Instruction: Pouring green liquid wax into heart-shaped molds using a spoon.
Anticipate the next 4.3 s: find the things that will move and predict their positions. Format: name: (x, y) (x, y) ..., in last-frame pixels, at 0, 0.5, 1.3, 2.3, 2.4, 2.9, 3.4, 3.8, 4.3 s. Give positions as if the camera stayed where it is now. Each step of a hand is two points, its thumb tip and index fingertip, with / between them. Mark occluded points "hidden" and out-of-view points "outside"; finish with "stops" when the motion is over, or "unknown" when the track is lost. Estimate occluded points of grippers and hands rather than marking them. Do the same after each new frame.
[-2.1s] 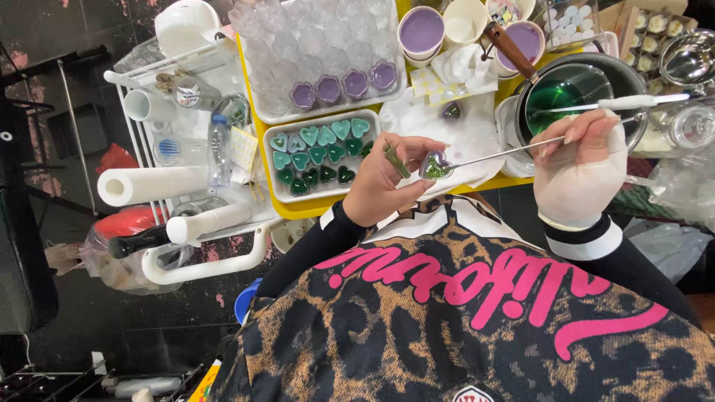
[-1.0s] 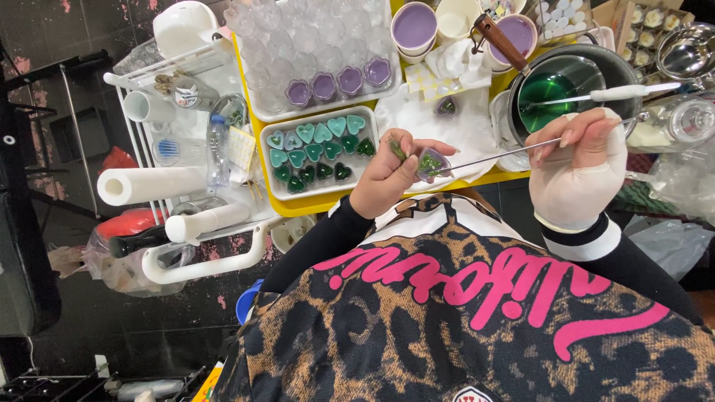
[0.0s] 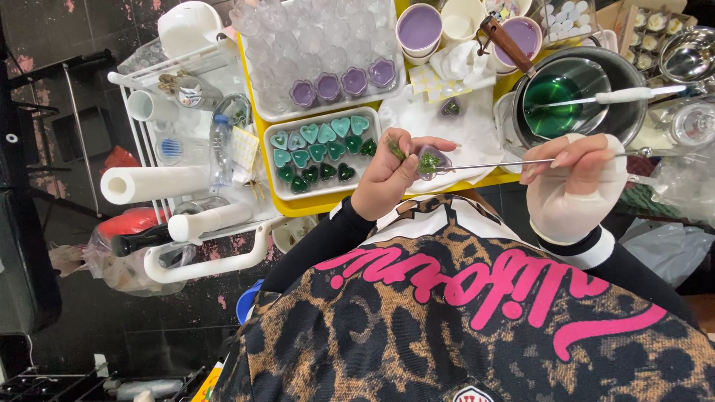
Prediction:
long thin metal stirrer: (538, 161) (534, 154) (529, 151) (529, 145) (529, 145) (536, 148) (529, 138) (529, 139) (533, 143)
left hand: (416, 158)/(408, 151) (412, 154)/(404, 151) (412, 153)/(401, 150) (404, 144)/(402, 143) (402, 146)/(404, 142) (405, 139)/(405, 140) stops
right hand: (605, 161)/(565, 165) (609, 147)/(567, 159) (598, 140)/(560, 159) (599, 133)/(561, 150) (598, 133)/(560, 153) (606, 138)/(565, 156) (594, 115)/(558, 141) (592, 123)/(554, 139) (602, 122)/(558, 142)

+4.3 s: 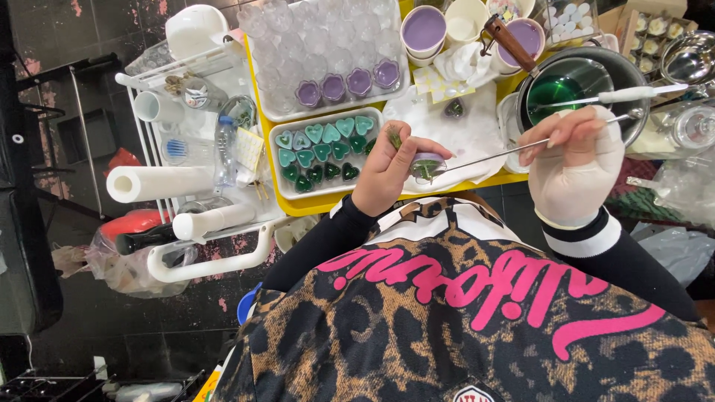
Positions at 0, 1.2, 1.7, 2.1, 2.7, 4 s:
long thin metal stirrer: (533, 144) (545, 146) (545, 142) (545, 138) (550, 135) (551, 141)
small tube of green glitter: (394, 140) (402, 141) (402, 142) (402, 143) (401, 145) (403, 162)
left hand: (409, 140)/(409, 143) (418, 142)/(416, 145) (419, 145)/(416, 145) (417, 145)/(415, 146) (412, 144)/(412, 145) (430, 177)/(410, 160)
right hand: (602, 123)/(558, 142) (603, 140)/(565, 150) (604, 133)/(567, 149) (607, 120)/(568, 142) (646, 107)/(602, 138) (637, 120)/(596, 149)

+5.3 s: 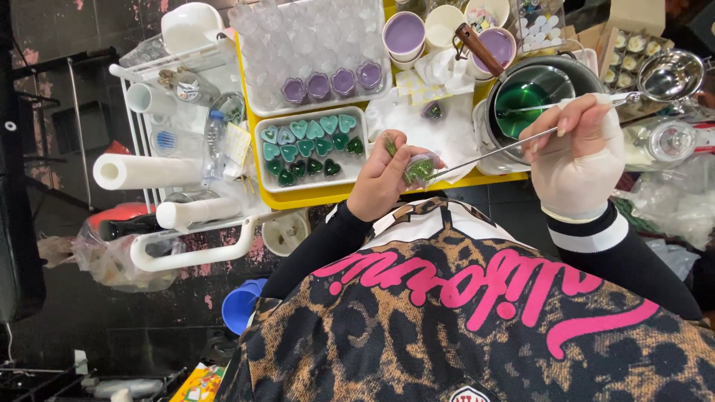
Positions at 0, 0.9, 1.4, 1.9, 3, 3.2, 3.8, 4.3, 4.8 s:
long thin metal stirrer: (528, 138) (537, 136) (533, 134) (539, 133) (536, 138) (535, 138) (537, 139) (548, 133) (530, 133)
left hand: (402, 148)/(405, 150) (415, 145)/(418, 148) (408, 140)/(413, 143) (408, 138)/(413, 141) (413, 141)/(418, 142) (413, 142)/(416, 143) (413, 142)/(416, 143) (410, 142)/(413, 146) (417, 141)/(419, 148)
right hand: (606, 116)/(568, 142) (597, 119)/(561, 134) (594, 122)/(567, 134) (563, 123)/(579, 115) (546, 137)/(562, 133) (549, 138)/(566, 133) (554, 136)/(569, 133) (577, 120)/(590, 113) (553, 122)/(568, 122)

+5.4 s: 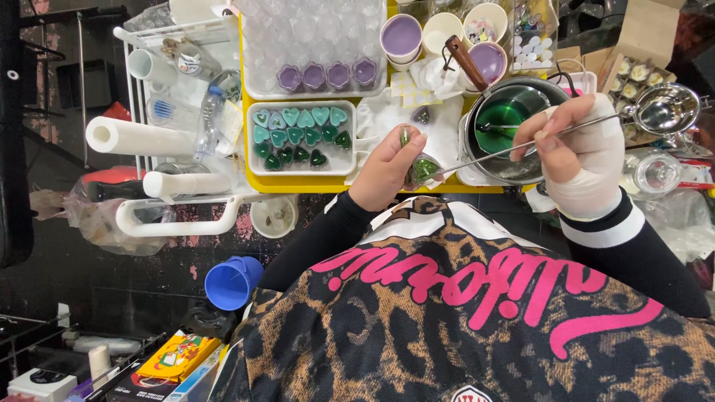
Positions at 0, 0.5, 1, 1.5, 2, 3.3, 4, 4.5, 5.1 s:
clear heart mold with green glitter: (425, 170) (426, 164) (428, 155) (429, 158) (431, 160) (433, 163) (435, 164) (433, 165) (431, 186)
long thin metal stirrer: (530, 143) (578, 134) (514, 189) (510, 202) (523, 202) (550, 171) (551, 165) (554, 185) (543, 142)
small tube of green glitter: (404, 137) (398, 137) (390, 147) (392, 149) (393, 150) (395, 153) (397, 153) (395, 150) (408, 155)
left hand: (419, 138)/(419, 146) (410, 136)/(416, 147) (411, 155)/(401, 148) (411, 159)/(404, 148) (413, 162)/(404, 149) (420, 172)/(403, 150) (424, 173)/(405, 151) (411, 158)/(408, 151) (421, 154)/(423, 159)
right hand: (543, 136)/(559, 138) (621, 124)/(628, 127) (552, 201)/(551, 200) (525, 212)/(525, 207) (547, 204)/(548, 205) (590, 170)/(585, 171) (596, 162)/(592, 160) (599, 187)/(608, 181) (595, 110)/(590, 112)

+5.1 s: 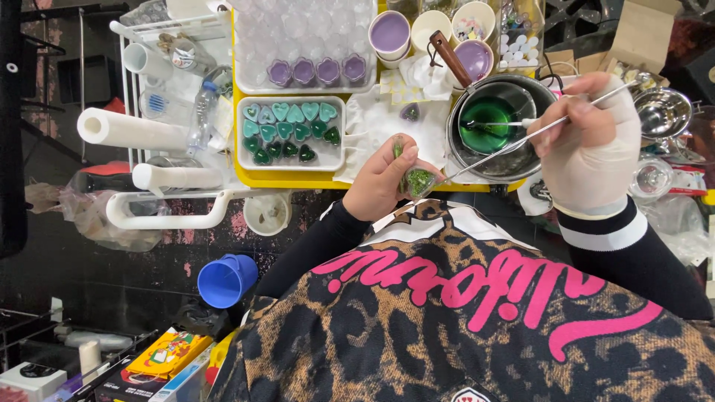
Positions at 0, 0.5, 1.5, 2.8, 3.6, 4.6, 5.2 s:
clear heart mold with green glitter: (420, 181) (421, 184) (420, 183) (402, 172) (372, 162) (375, 165) (393, 159)
long thin metal stirrer: (530, 137) (521, 135) (533, 135) (510, 137) (423, 133) (407, 139) (394, 115)
small tube of green glitter: (398, 150) (398, 150) (395, 152) (371, 159) (339, 153) (342, 154) (356, 151)
left hand: (410, 149)/(412, 155) (412, 150)/(415, 157) (409, 150)/(414, 157) (385, 158)/(384, 157) (357, 161)/(348, 154) (363, 168)/(350, 154) (382, 167)/(365, 152)
right hand: (580, 106)/(575, 107) (561, 105)/(558, 105) (562, 117)/(563, 118) (557, 166)/(530, 166) (424, 175)/(426, 165) (399, 193)/(402, 150) (399, 193)/(421, 134)

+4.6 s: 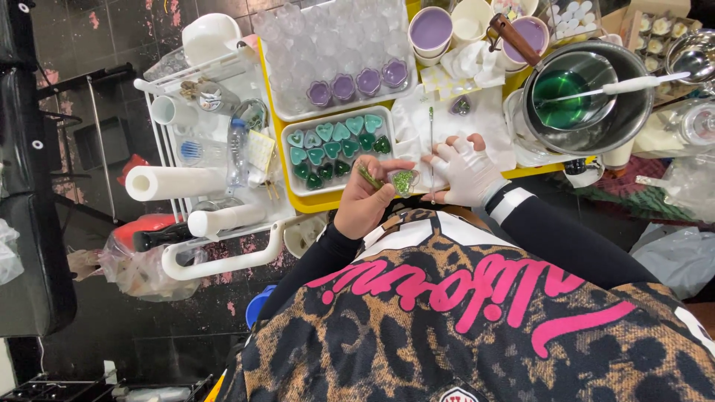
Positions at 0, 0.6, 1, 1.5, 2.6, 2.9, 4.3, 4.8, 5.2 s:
clear heart mold with green glitter: (403, 181) (420, 173) (432, 173) (461, 168) (467, 172) (467, 169) (444, 167) stops
long thin metal stirrer: (432, 156) (399, 158) stops
small tube of green glitter: (370, 179) (383, 174) (393, 172) (378, 136) (372, 120) (365, 120) (375, 120) stops
white-handled metal spoon: (610, 89) (610, 89) (610, 89) (610, 89) (610, 89) (610, 89) (536, 110) (526, 111) (533, 105)
left hand: (392, 186)/(377, 175) (410, 182)/(391, 171) (417, 178)/(402, 170) (389, 132)/(391, 129) (375, 116)/(344, 102) (372, 115)/(331, 99) (443, 184)/(450, 152) (441, 189)/(439, 151) (444, 186)/(442, 154)
right hand: (431, 201)/(427, 159) (432, 206)/(445, 146) (431, 195)/(433, 158) (459, 190)/(463, 152) (469, 191)/(466, 137) (470, 190)/(467, 137) (565, 109)/(583, 78) (541, 109)/(545, 106) (542, 102)/(537, 93)

